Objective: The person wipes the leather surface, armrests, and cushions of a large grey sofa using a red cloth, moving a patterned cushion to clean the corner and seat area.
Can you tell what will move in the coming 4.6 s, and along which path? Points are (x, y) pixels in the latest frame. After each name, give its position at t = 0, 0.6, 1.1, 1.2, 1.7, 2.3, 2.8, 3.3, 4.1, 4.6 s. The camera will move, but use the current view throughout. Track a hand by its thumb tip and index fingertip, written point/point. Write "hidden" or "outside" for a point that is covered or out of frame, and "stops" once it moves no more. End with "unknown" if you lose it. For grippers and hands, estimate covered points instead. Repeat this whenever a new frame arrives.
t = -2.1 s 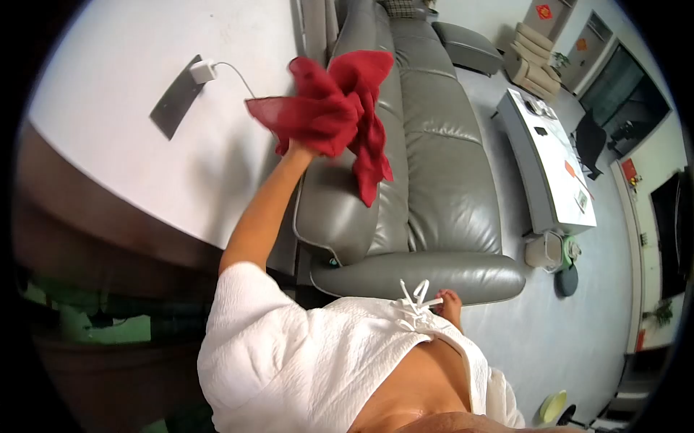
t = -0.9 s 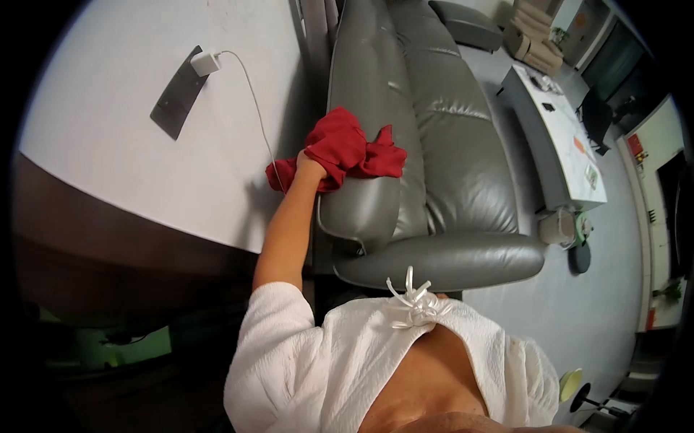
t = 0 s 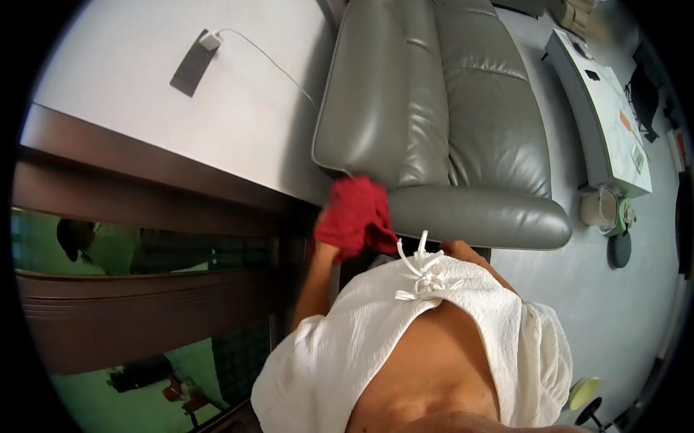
red cloth: (356, 214) (362, 238) (322, 172) (356, 207) (322, 194) (347, 197) (338, 168) (353, 225) (358, 213) (473, 215)
left hand: (344, 214)/(342, 202) (346, 238)/(347, 231) (328, 189)/(321, 175) (356, 216)/(354, 203) (316, 199)/(311, 193) (347, 207)/(346, 204) (336, 162)/(336, 155) (348, 216)/(346, 215) (368, 217)/(358, 209) (485, 239)/(484, 223)
right hand: (444, 254)/(441, 248) (431, 270)/(433, 265) (419, 281)/(425, 273) (408, 278)/(413, 269) (423, 292)/(426, 286) (426, 296)/(425, 292) (440, 289)/(436, 285) (423, 303)/(429, 300) (398, 232)/(397, 215) (519, 257)/(522, 251)

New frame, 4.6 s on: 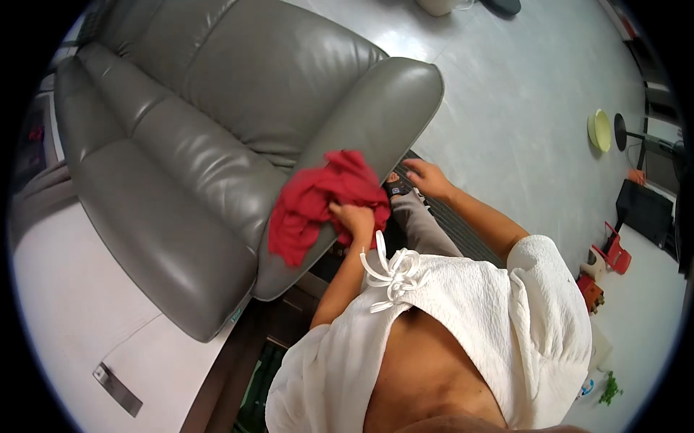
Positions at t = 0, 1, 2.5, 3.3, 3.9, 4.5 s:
red cloth: (323, 201) (308, 205) (91, 193) (144, 293) (175, 289) (89, 182)
left hand: (359, 202)/(341, 191) (195, 319)/(186, 311) (145, 271)/(134, 266) (146, 349)/(143, 345) (134, 273)/(125, 274) (134, 279)/(125, 271)
right hand: (409, 176)/(406, 161) (303, 213)/(287, 195) (89, 222)/(81, 209) (160, 311)/(147, 303) (197, 282)/(181, 271) (86, 162)/(87, 153)

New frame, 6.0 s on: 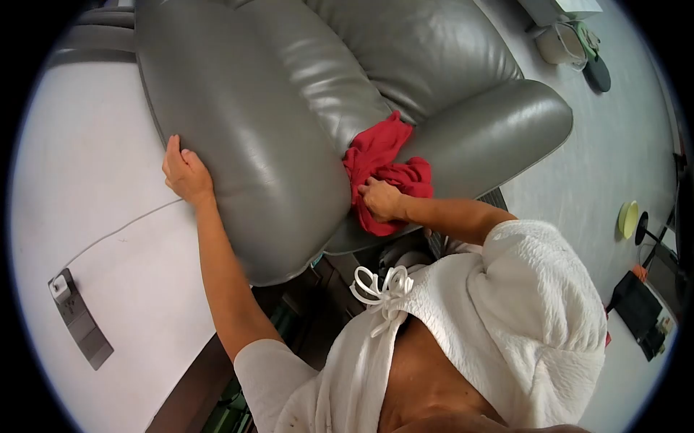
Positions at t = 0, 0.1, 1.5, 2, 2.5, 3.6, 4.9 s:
red cloth: (385, 168) (383, 163) (333, 7) (390, 80) (400, 124) (571, 100) (572, 79)
left hand: (185, 152)/(178, 136) (185, 152)/(177, 135) (181, 145)/(173, 136) (188, 134)/(180, 118) (191, 136)/(184, 116) (410, 163)/(396, 159) (530, 97)/(522, 88)
right hand: (375, 210)/(371, 200) (374, 200)/(369, 191) (312, 14)/(319, 10) (398, 114)/(398, 108) (389, 177)/(389, 166) (564, 113)/(564, 99) (583, 92)/(573, 87)

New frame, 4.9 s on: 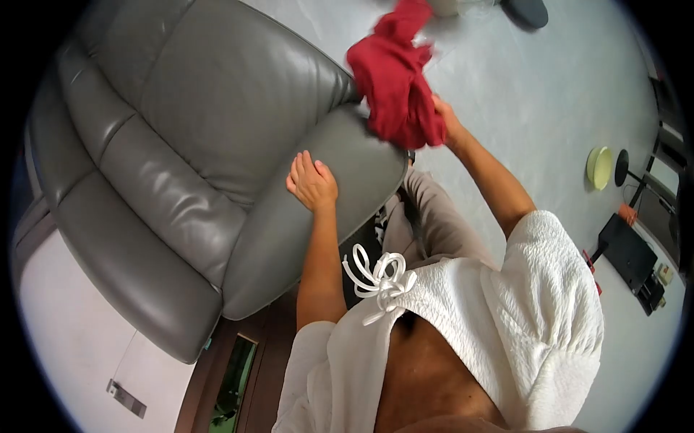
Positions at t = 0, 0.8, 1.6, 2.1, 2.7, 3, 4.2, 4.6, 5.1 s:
red cloth: (397, 84) (353, 135) (319, 109) (351, 48) (372, 112) (393, 126) (195, 65) (281, 123) (97, 210)
left hand: (318, 162)/(306, 153) (321, 161)/(305, 151) (318, 166)/(305, 153) (311, 161)/(302, 154) (309, 167)/(300, 160) (306, 165)/(298, 157) (311, 167)/(298, 158) (314, 164)/(301, 154) (260, 233)/(262, 254)
right hand: (423, 98)/(405, 94) (357, 99)/(359, 76) (332, 104)/(337, 102) (349, 43)/(345, 37) (369, 117)/(367, 115) (388, 134)/(386, 134) (206, 70)/(196, 75) (287, 110)/(287, 124) (94, 207)/(89, 213)

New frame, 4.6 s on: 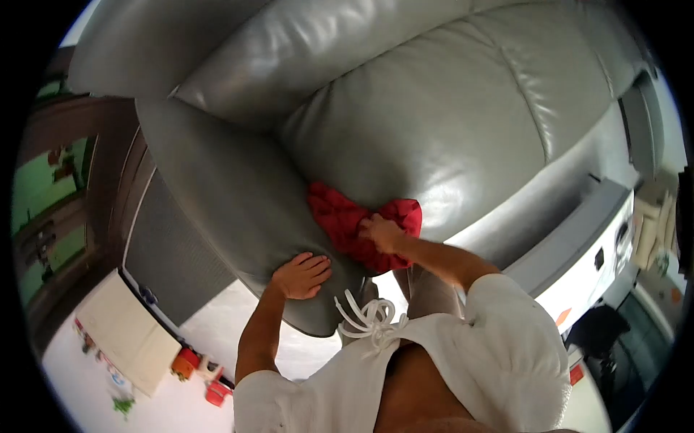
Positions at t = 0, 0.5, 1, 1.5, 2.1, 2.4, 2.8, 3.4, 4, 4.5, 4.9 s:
red cloth: (363, 227) outside (144, 105) (182, 100) outside outside outside hidden (298, 2) (177, 130) (205, 239)
left hand: (318, 287)/(328, 272) (248, 224)/(223, 221) (243, 216)/(214, 221) (244, 216)/(215, 222) (243, 212)/(216, 215) (243, 216)/(215, 219) (243, 216)/(215, 219) (246, 219)/(217, 221) (247, 218)/(218, 223) (248, 220)/(218, 224) (236, 251)/(224, 249)
right hand: (374, 242)/(360, 235) outside (156, 123)/(142, 133) (193, 111)/(189, 94) outside unknown

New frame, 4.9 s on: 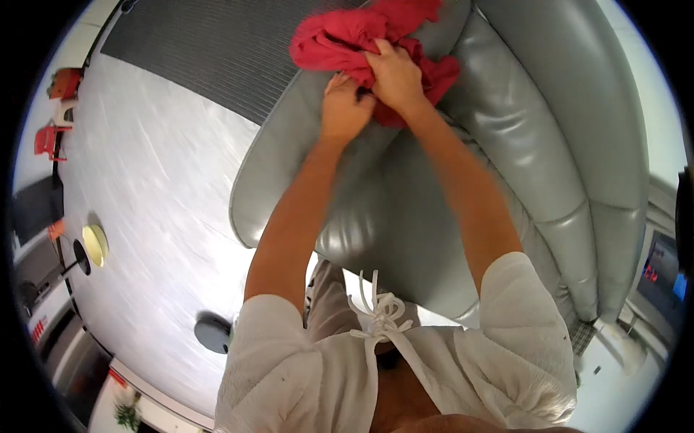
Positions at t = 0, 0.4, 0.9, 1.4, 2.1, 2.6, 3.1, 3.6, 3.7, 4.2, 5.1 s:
red cloth: (369, 52) (292, 180) (420, 183) (439, 117) (381, 194) (363, 239) (404, 168) (462, 134) (481, 153) (537, 261) (544, 129)
left hand: (369, 96)/(362, 79) (241, 173)/(247, 162) (342, 158)/(329, 102) (340, 155)/(330, 100) (347, 157)/(331, 101) (345, 156)/(330, 101) (340, 157)/(331, 101) (323, 150)/(321, 102) (319, 149)/(316, 101) (300, 140)/(293, 97) (335, 153)/(334, 101)
right hand: (375, 71)/(362, 55) (295, 238)/(284, 229) (437, 188)/(446, 167) (421, 114)/(421, 105) (346, 242)/(349, 236) (385, 238)/(386, 219) (376, 191)/(385, 163) (453, 148)/(453, 132) (475, 167)/(476, 152) (539, 254)/(546, 252) (550, 150)/(549, 135)

